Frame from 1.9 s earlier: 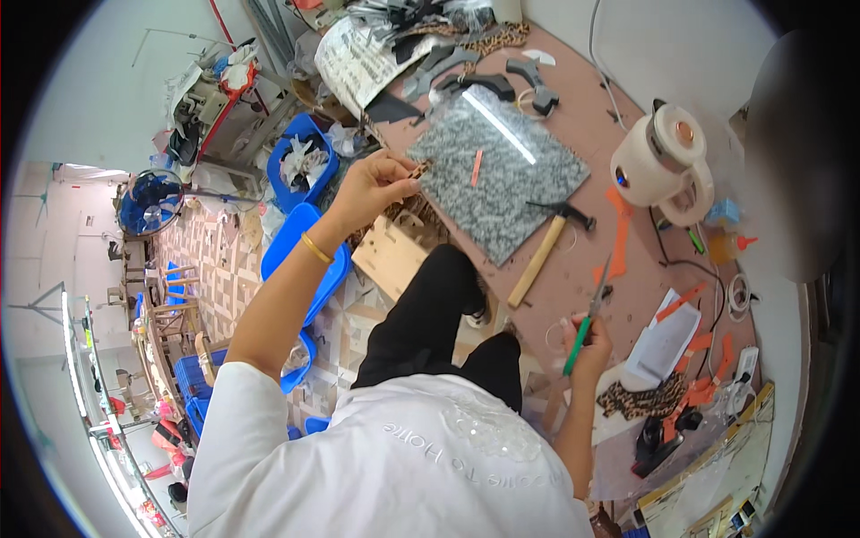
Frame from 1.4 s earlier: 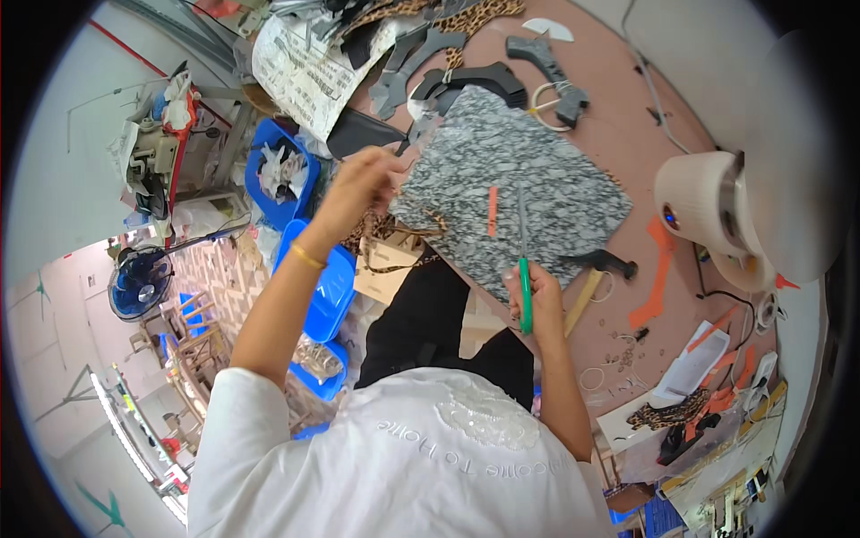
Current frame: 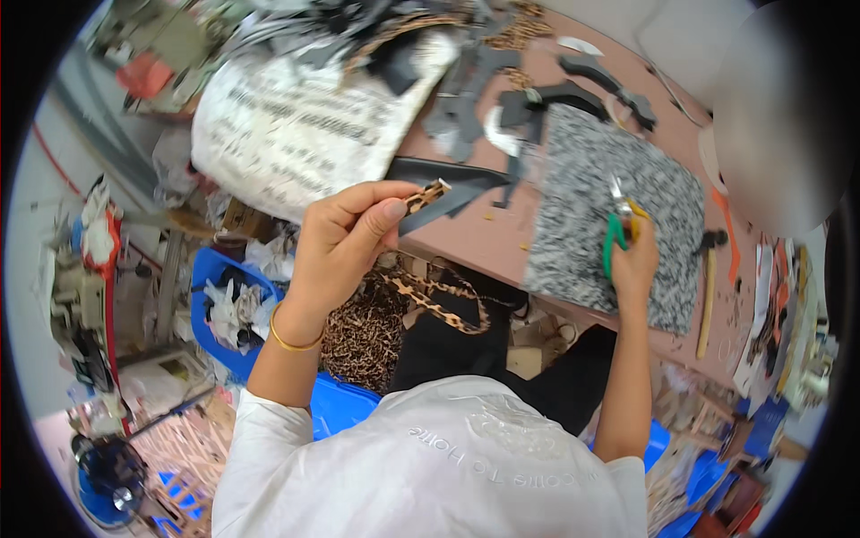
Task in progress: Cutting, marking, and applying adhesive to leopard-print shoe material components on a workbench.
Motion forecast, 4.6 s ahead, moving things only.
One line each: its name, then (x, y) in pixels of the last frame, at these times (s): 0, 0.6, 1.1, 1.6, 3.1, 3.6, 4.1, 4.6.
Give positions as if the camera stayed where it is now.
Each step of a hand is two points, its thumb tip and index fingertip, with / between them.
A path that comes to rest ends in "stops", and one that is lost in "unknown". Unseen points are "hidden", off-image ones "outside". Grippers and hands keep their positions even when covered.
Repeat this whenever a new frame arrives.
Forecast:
scissors with green and yellow handles: (622, 225) (615, 215) (612, 231) (584, 346) (651, 298) (657, 290) (658, 276) (657, 259)
long leopard-print strip: (423, 289) (467, 305) (534, 260) (566, 277) (563, 308) (565, 308) (568, 296) (562, 254)
left hand: (402, 207)/(416, 195) (477, 275)/(486, 260) (527, 261)/(529, 259) (561, 282)/(562, 276) (589, 314)/(589, 310) (585, 314)/(585, 312) (588, 306)/(586, 305) (559, 253)/(556, 244)
right hand: (621, 226)/(634, 213) (609, 232)/(623, 218) (607, 249)/(612, 229) (556, 377)/(571, 357) (609, 309)/(620, 306) (612, 308)/(623, 301) (614, 297)/(628, 290) (620, 272)/(637, 267)

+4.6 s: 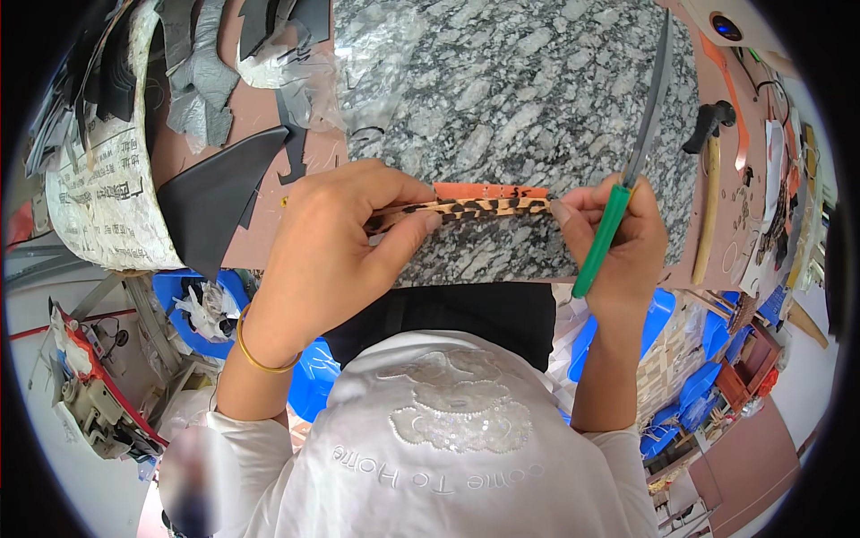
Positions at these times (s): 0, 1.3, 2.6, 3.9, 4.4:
scissors with green and yellow handles: (626, 182) (574, 249) (632, 206) (649, 206) (566, 240)
long leopard-print strip: (437, 210) (349, 274) (330, 307) (367, 186) (349, 276)
short leopard-print cut piece: hidden (574, 122) (509, 102) stops
left hand: (425, 217)/(417, 202) (472, 128)/(476, 132) (478, 327)/(507, 308) (411, 190)/(411, 187) (466, 144)/(469, 143)
right hand: (559, 207)/(590, 196) (555, 343)/(568, 290) (542, 309)/(570, 277) (581, 229)/(603, 216) (533, 343)/(565, 278)

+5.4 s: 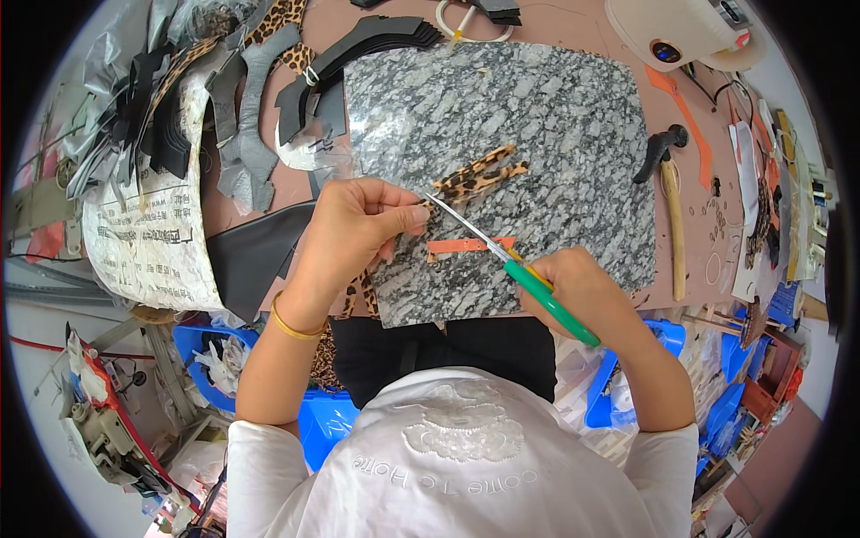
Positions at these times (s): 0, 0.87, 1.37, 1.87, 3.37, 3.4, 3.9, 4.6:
scissors with green and yellow handles: (511, 264) (673, 232) (704, 242) stops
long leopard-print strip: (360, 289) (225, 379) hidden hidden (274, 241) (273, 238) (283, 226) (312, 226)
medium orange template strip: hidden hidden hidden (751, 144) (518, 157) (518, 164) (564, 173) (549, 176)
long orange template strip: hidden hidden (736, 130) (736, 130) (515, 103) (515, 110) (475, 89) (538, 61)
left hand: (423, 211)/(416, 212) (90, 420)/(85, 414) unknown
right hand: (517, 292)/(542, 306) (648, 238)/(667, 239) (686, 254)/(693, 246) (731, 154)/(731, 158) (581, 208)/(576, 207) (586, 208)/(582, 208) (569, 221)/(561, 220) (565, 214)/(555, 204)

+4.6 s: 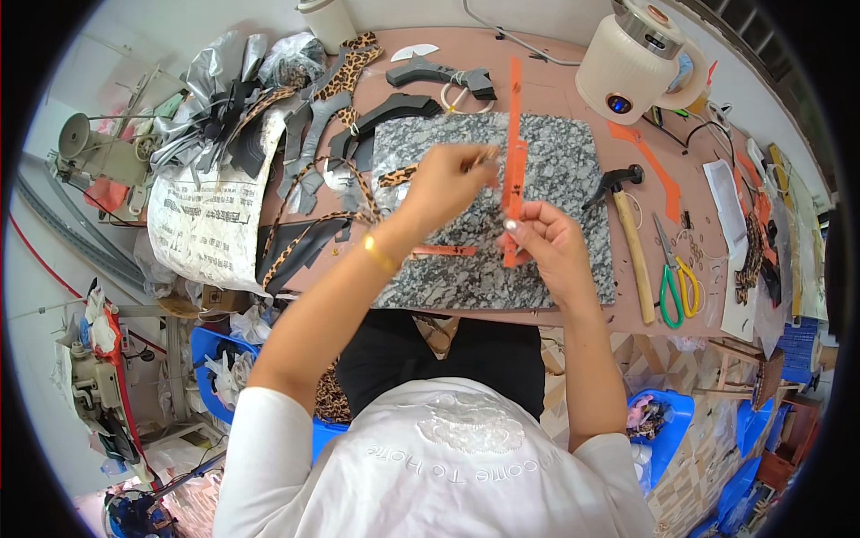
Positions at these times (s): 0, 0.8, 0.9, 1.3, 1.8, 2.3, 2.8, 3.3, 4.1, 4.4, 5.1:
scissors with green and yellow handles: (673, 274) (673, 274) (673, 274) (673, 274) (676, 278) (686, 299) (507, 370) (544, 378) (531, 303) (536, 287) (468, 313)
long leopard-print strip: (336, 215) (338, 206) (351, 202) (358, 207) (271, 333) (319, 318) (322, 323) (337, 333) (329, 317) (331, 317) (322, 316)
short orange template strip: (445, 250) (435, 206) (428, 209) stops
medium orange template strip: (512, 208) (462, 269) (467, 269) (467, 269) (467, 269) (471, 252) (458, 264) (460, 263) (464, 277) stops
long orange template strip: (515, 128) (552, 139) stops
left hand: (492, 171)/(489, 173) (413, 221)/(412, 208) (419, 246)/(443, 226) (412, 266)/(429, 246) (178, 317)/(183, 302) (448, 315)/(456, 303) (461, 321)/(468, 312) (474, 312)/(480, 302) (438, 300)/(446, 290) (437, 310)/(443, 299) (430, 312)/(431, 299)
right hand: (509, 223)/(504, 219) (493, 252)/(489, 241) (471, 254)/(468, 242) (485, 271)/(488, 257) (680, 300)/(691, 291) (679, 296)/(686, 297) (485, 405)/(512, 381) (515, 399)/(535, 404) (499, 325)/(511, 320) (507, 306)/(517, 300) (473, 335)/(471, 322)

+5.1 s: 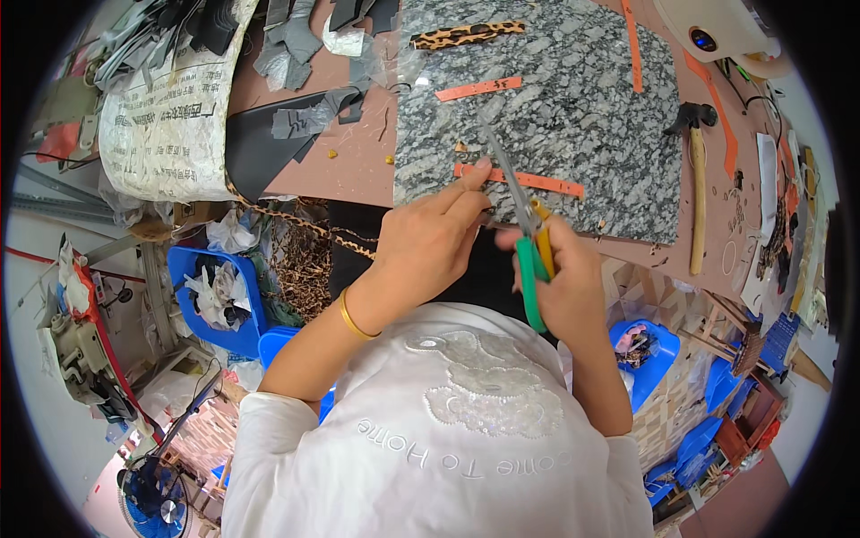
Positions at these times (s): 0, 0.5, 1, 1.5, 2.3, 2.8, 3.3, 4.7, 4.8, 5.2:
scissors with green and yellow handles: (527, 234) (590, 209) (654, 170) (620, 139) (598, 238) (583, 225) (659, 167) (719, 178) (668, 214) (610, 233)
long leopard-print strip: (322, 231) (329, 234) (472, 223) (448, 211) (307, 187) (297, 193) (311, 204) (481, 150) (533, 104) (572, 137)
leopard-print cut piece: hidden hidden hidden hidden hidden hidden hidden (569, 126) (598, 93) (613, 124)
left hand: (471, 225)/(478, 210) (490, 238)/(501, 212) (459, 237)/(460, 216) (445, 213)/(446, 206) (551, 137)/(551, 139) (544, 138)/(538, 144) (540, 207)/(544, 183) (467, 151)/(472, 145) (519, 107)/(523, 104) (572, 133)/(566, 134)
right hand: (521, 259)/(523, 242) (518, 234)/(539, 222) (598, 195)/(619, 188) (587, 181)/(604, 180) (592, 280)/(557, 270) (536, 278)/(571, 273) (573, 205)/(589, 215) (706, 211)/(692, 199) (652, 273)/(623, 241) (557, 291)/(581, 262)

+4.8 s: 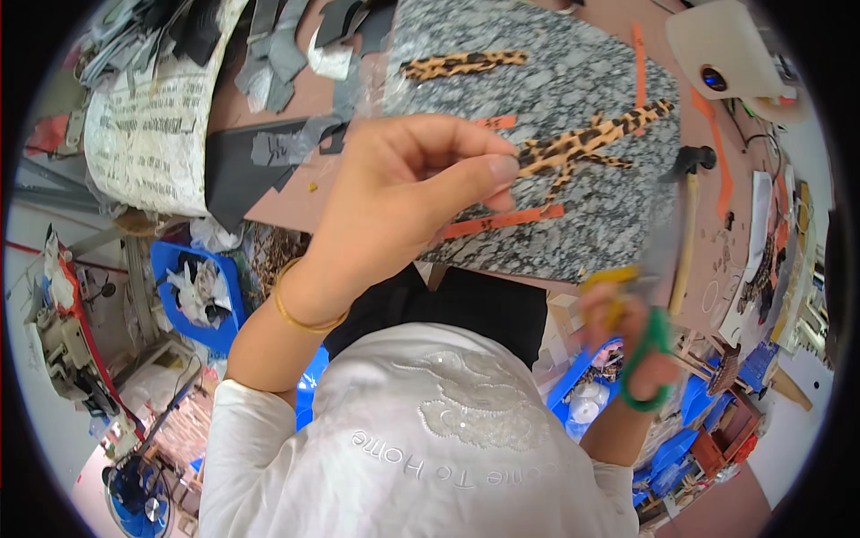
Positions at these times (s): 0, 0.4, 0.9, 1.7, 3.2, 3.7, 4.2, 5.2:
scissors with green and yellow handles: (645, 307) (580, 289) (528, 251) (734, 283) (728, 279) stops
long leopard-print strip: (521, 161) (560, 191) (362, 353) (157, 280) hidden hidden hidden hidden
medium orange template strip: (503, 221) (503, 221) (503, 221) (503, 221) (489, 217) (476, 222) (493, 232) (444, 229)
leopard-print cut piece: (594, 137) (606, 167) (579, 144) (579, 144) (581, 128) (322, 203) (458, 242) hidden
thin yellow marking pen: hidden hidden hidden hidden (485, 247) (508, 222) (556, 250) (524, 218)
left hand: (505, 166)/(511, 158) (561, 189)/(554, 185) (495, 156)/(496, 160) (45, 302)/(44, 304) (561, 123)/(556, 116) (343, 180)/(350, 174) (438, 288)/(436, 241) (463, 300)/(473, 252)
right hand: (624, 336)/(601, 293) (529, 339)/(558, 303) (517, 279)/(530, 286) (721, 284)/(734, 281) (476, 262)/(492, 223) (508, 239)/(520, 233) (539, 257)/(555, 252) (501, 233)/(508, 237)

